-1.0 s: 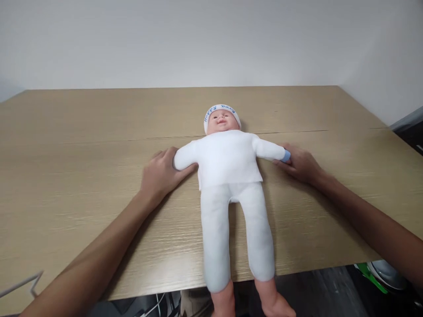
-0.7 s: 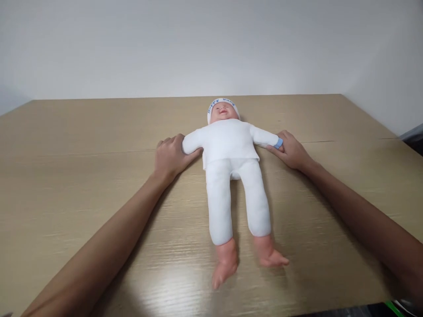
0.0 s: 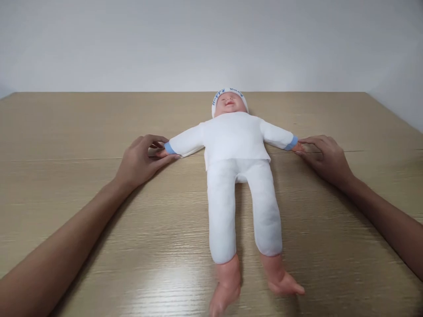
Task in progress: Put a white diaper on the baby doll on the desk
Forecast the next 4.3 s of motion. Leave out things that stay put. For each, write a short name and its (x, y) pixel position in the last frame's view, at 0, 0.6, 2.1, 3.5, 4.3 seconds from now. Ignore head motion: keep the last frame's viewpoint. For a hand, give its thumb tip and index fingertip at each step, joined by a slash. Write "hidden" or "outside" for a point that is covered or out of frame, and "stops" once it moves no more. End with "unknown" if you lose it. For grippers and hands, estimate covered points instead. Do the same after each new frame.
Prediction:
left hand: (175, 156)/(168, 142) (169, 154)/(163, 144) (166, 154)/(176, 145) stops
right hand: (300, 152)/(298, 144) (301, 151)/(297, 144) (303, 150)/(296, 141) (290, 150)/(291, 144) (292, 151)/(290, 144)

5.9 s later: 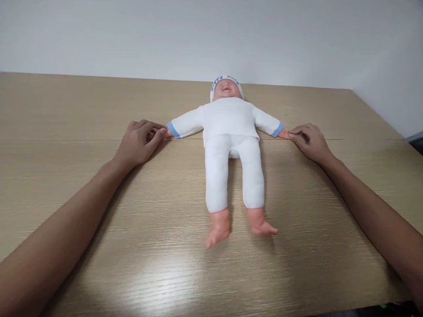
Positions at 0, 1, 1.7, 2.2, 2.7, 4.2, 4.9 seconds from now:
white diaper: hidden hidden outside outside outside (253, 304) outside
left hand: (164, 129)/(166, 133) (155, 130)/(160, 137) outside outside outside (196, 287)/(192, 261) (171, 264)/(160, 261)
right hand: (290, 136)/(290, 136) (306, 133)/(301, 129) (310, 297)/(300, 285) outside/(289, 311) outside (230, 311)/(225, 265) (230, 312)/(227, 266)

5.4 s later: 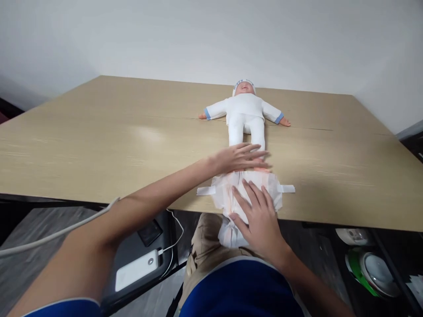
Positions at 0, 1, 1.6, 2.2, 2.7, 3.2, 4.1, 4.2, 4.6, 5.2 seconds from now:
baby doll in white outfit: (246, 116) (251, 100) (249, 98) (240, 104) (242, 114) (242, 113) (239, 126) stops
white diaper: (242, 204) (240, 183) (239, 162) (237, 135) (237, 135) (237, 135) (240, 108) (240, 109) (237, 117) (238, 130)
left hand: (243, 162)/(268, 165) (260, 116)/(262, 103) (256, 111)/(263, 103) (255, 138)/(261, 133) (212, 149)/(224, 148) (215, 153)/(227, 152) (233, 95)/(227, 104) (233, 95)/(228, 106) (231, 104)/(222, 118) (260, 121)/(259, 122)
right hand: (233, 212)/(232, 189) (224, 165)/(226, 147) unknown

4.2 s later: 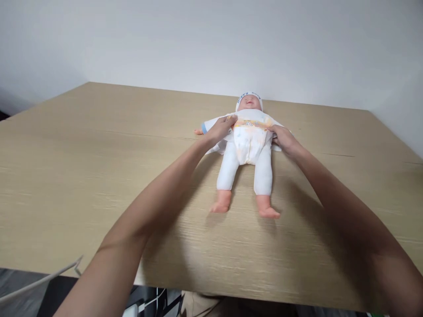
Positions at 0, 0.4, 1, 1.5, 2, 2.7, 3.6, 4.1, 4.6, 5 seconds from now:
white diaper: (250, 142) (246, 157) (247, 171) (248, 172) (248, 171) (258, 165) (238, 169) (244, 164) stops
left hand: (239, 115)/(232, 127) (237, 129)/(225, 144) (272, 151)/(271, 150) (268, 157)/(270, 142) (267, 157)/(271, 139) (249, 142)/(251, 132) (211, 156)/(199, 165) (235, 134)/(222, 146) (239, 134)/(234, 140) (242, 144)/(232, 139)

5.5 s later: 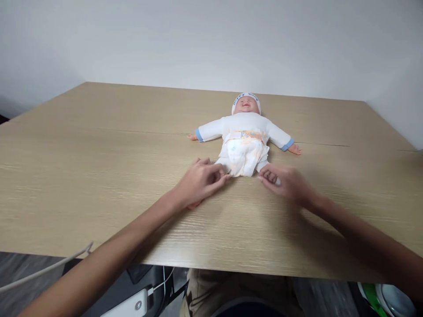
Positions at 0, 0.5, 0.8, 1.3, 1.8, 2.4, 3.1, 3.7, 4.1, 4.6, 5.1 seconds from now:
baby doll in white outfit: (245, 141) (245, 141) (245, 141) (245, 141) (245, 141) (245, 141) (245, 141) (245, 141) (245, 141) (243, 145) (287, 235)
white diaper: (244, 154) (244, 150) (244, 149) (243, 153) (242, 154) (242, 156) (243, 156) (243, 156) (242, 155) (242, 155) (278, 224)
left hand: (232, 180)/(224, 184) (237, 170)/(232, 170) (236, 169)/(228, 171) (234, 168)/(222, 162) (236, 171)/(230, 168) (236, 168)/(234, 163) (235, 162)/(237, 161) (230, 161)/(225, 163) (214, 142)/(207, 136) (227, 134)/(218, 133) (226, 192)/(215, 183)
right hand: (256, 183)/(258, 184) (248, 176)/(247, 171) (245, 179)/(247, 170) (252, 171)/(264, 165) (250, 169)/(258, 169) (249, 171)/(253, 175) (250, 168)/(250, 164) (254, 170)/(258, 168) (283, 153)/(287, 145) (262, 137)/(265, 132) (293, 176)/(288, 155)

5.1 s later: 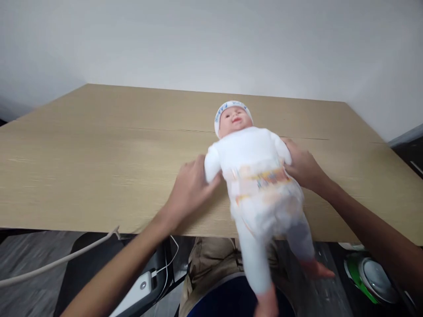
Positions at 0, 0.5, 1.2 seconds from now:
baby doll in white outfit: (259, 185) outside outside
white diaper: (264, 201) outside outside
left hand: (220, 173)/(211, 168) outside outside/(269, 292)
right hand: (276, 161)/(273, 145) (276, 267)/(254, 247) (269, 273)/(271, 272)

